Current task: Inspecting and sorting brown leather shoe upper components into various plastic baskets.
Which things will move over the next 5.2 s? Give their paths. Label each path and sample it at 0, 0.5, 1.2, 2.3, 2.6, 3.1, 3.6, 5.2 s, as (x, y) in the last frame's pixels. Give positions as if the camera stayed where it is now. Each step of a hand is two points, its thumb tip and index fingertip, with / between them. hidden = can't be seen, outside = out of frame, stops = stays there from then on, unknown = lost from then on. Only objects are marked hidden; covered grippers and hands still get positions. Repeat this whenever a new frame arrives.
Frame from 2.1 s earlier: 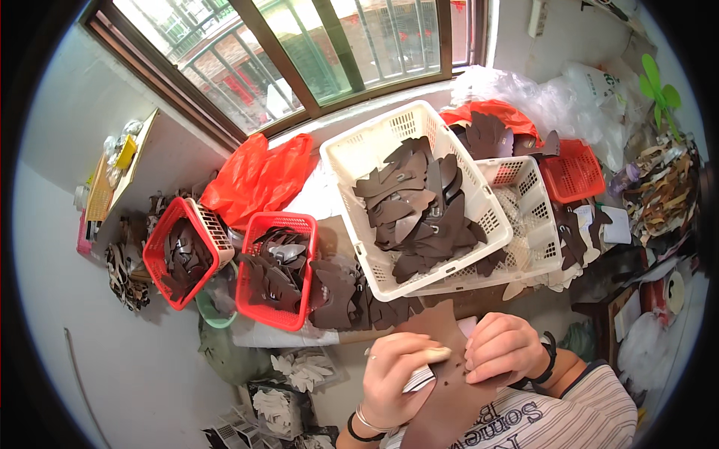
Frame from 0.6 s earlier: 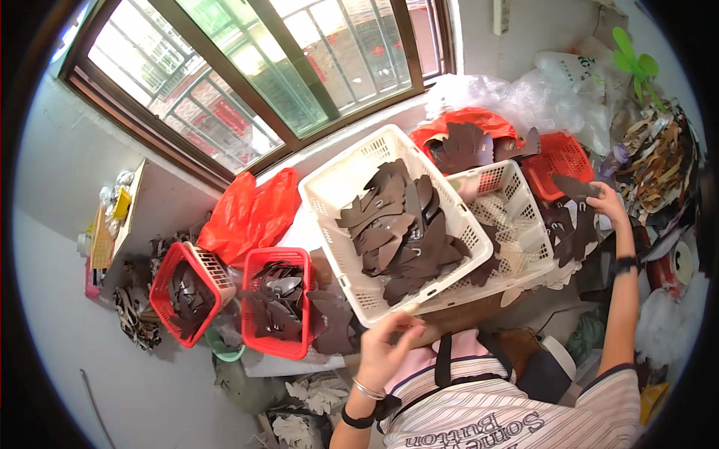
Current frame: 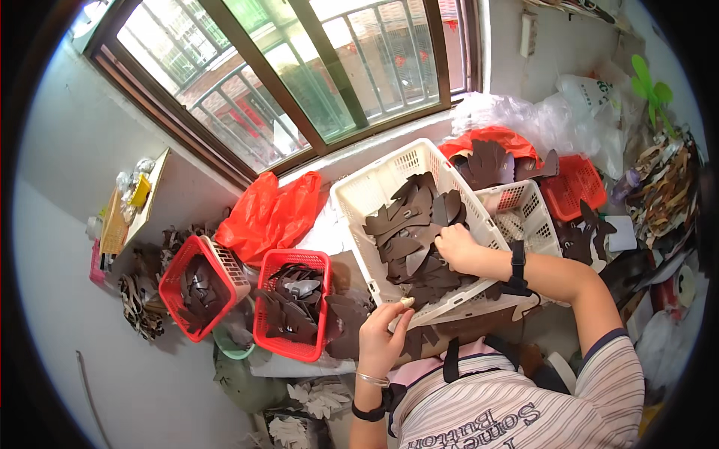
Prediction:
brown leather shoe upper with buckle: (582, 233) (582, 233) (575, 243) (573, 248) (573, 248) (573, 248) (573, 248) (586, 249)
brown leather shoe upper with gold stamp: (433, 249) (461, 266) (334, 311) (489, 348) (466, 336) (503, 314) (498, 308) (505, 334)
left hand: (412, 313)/(409, 303) (464, 314)/(461, 284) (361, 337)/(353, 327) (487, 346)/(494, 331) (457, 354)/(470, 340) (497, 333)/(496, 327) (487, 339)/(485, 337) (513, 371)/(524, 365)
right hand: (451, 257)/(444, 247) (493, 301)/(491, 294) (576, 235)/(594, 232) (499, 340)/(503, 314) (481, 348)/(484, 338) (512, 329)/(521, 328) (503, 332)/(505, 324) (589, 255)/(593, 257)

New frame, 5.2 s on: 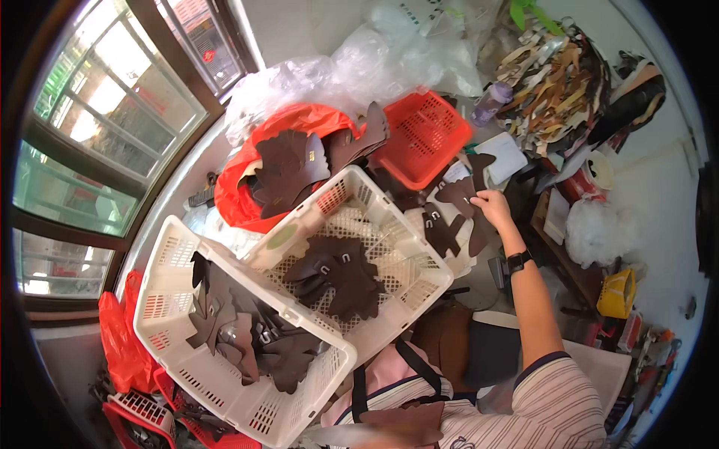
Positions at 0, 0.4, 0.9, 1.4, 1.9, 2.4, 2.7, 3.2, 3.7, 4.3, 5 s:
brown leather shoe upper with buckle: (467, 202) (511, 211) (505, 274) (396, 277) hidden hidden hidden hidden (329, 359) hidden hidden
brown leather shoe upper with gold stamp: (388, 428) (397, 438) outside outside outside outside outside outside (277, 434) (249, 446) outside
left hand: outside outside outside outside outside outside outside outside/(300, 445) (250, 439)/(263, 438) outside outside
right hand: (473, 205)/(480, 203) (527, 207)/(523, 191) (490, 251)/(476, 271) (411, 270)/(405, 264) outside outside outside outside outside (276, 340)/(264, 323) (299, 374)/(302, 363)

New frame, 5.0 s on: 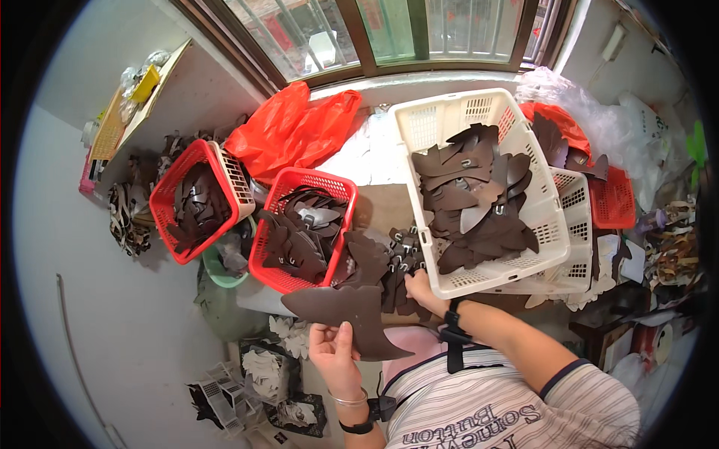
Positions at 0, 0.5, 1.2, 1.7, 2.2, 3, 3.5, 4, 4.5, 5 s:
brown leather shoe upper with gold stamp: (351, 317) (321, 320) (496, 350) (513, 344) (529, 345) (529, 358) (530, 393) (524, 400) (527, 408) (546, 377)
brown leather buckle strap: (407, 286) (404, 301) (501, 349) (510, 351) (520, 347) hidden hidden hidden hidden hidden
left hand: (345, 323)/(337, 317) (326, 328)/(321, 322) (474, 357)/(471, 348) (487, 355)/(484, 349) (501, 350)/(499, 343) (501, 357)/(497, 355) (499, 385)/(489, 387) (486, 394)/(490, 391) (479, 404)/(485, 411) (491, 377)/(486, 376)
right hand: (404, 279)/(410, 275) (406, 307)/(404, 292) (498, 353)/(507, 340) (513, 351)/(521, 339) (520, 348)/(531, 334) (502, 357)/(515, 347) (509, 381)/(515, 379) (511, 398)/(508, 397) (516, 391)/(515, 390) (507, 384)/(512, 372)

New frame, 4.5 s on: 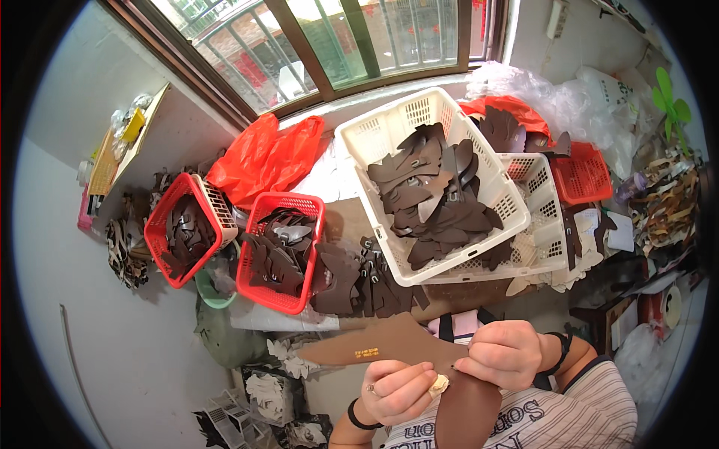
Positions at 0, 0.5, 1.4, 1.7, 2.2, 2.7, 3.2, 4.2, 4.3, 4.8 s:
brown leather shoe upper with gold stamp: (436, 357) (421, 345) hidden hidden hidden (530, 230) stops
brown leather shoe upper with scalloped edge: hidden hidden (413, 179) (414, 176) (438, 252) (443, 322) (452, 279) (469, 277) (466, 279) (462, 321)
left hand: (434, 380)/(436, 383) (446, 352)/(437, 349) (409, 312)/(410, 301) (387, 325)/(389, 314) (399, 282)/(403, 254) (438, 317)/(441, 312) (435, 342)/(436, 320) (460, 338)/(458, 318) (462, 339)/(458, 320) (452, 341)/(457, 326)
right hand: (472, 363)/(463, 359) (464, 357)/(460, 342) (411, 171)/(407, 162) (421, 180)/(419, 173) (476, 307)/(465, 295) (472, 322)/(480, 321) (473, 326)/(477, 335) (476, 324)/(482, 333) (477, 323)/(483, 332) (478, 351)/(483, 357)

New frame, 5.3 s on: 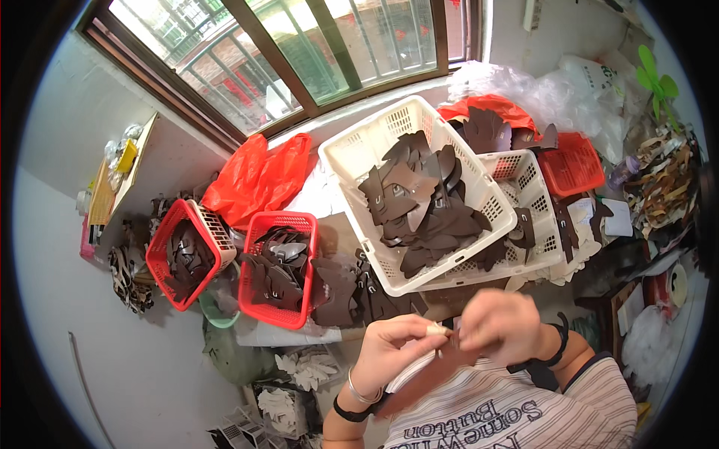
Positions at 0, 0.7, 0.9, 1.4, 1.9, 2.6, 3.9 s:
brown leather shoe upper with scalloped edge: (433, 365) (434, 285) (427, 295) (448, 288) (445, 297) (430, 299) (336, 304)
brown leather buckle strap: hidden (510, 283) (557, 276) (586, 247) (508, 291) (467, 318) (580, 230)
left hand: (435, 345)/(444, 325) (423, 281)/(428, 294) (428, 298)/(435, 314) (428, 279)/(436, 296) (415, 277)/(426, 292) (403, 279)/(417, 287) (307, 300)/(317, 312)
right hand: (462, 346)/(467, 345) (437, 293)/(443, 262) (449, 313)/(449, 290) (504, 288)/(502, 251) (481, 275)/(471, 254) (467, 270)/(459, 251) (583, 211)/(581, 199)

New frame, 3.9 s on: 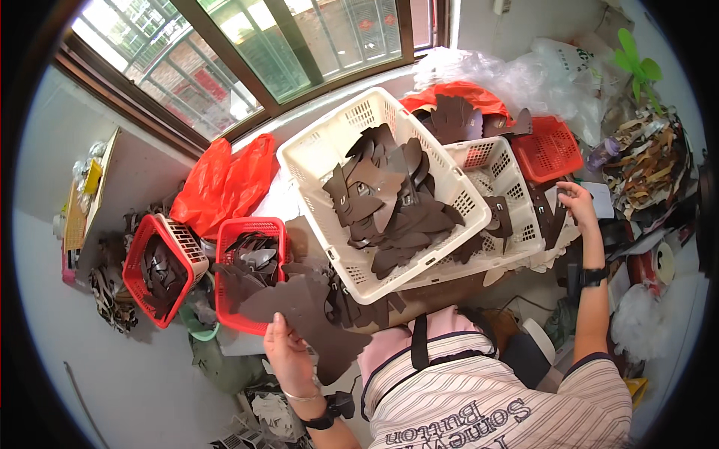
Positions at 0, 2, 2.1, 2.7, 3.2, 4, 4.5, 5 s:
brown leather shoe upper with scalloped edge: (306, 317) (300, 343) (307, 340) (350, 331) (362, 325) (352, 321) (372, 320) (388, 322)
brown leather buckle strap: (558, 219) (533, 224) stops
brown leather buckle strap: hidden (365, 354) (367, 358) (387, 355) (397, 362) (385, 331) hidden hidden
left hand: (275, 315)/(287, 326) (298, 355)/(313, 359) (307, 354)/(321, 358) (358, 347)/(370, 343) (376, 344)/(384, 344) (361, 338)/(366, 341) (370, 336)/(367, 334) (382, 342)/(367, 326)
right hand: (560, 197)/(557, 184) (368, 357)/(357, 346) (372, 363)/(360, 351) (402, 340)/(397, 330) (414, 329)/(406, 325) (391, 338)/(390, 326) (386, 345)/(384, 318) (383, 335)/(381, 315)

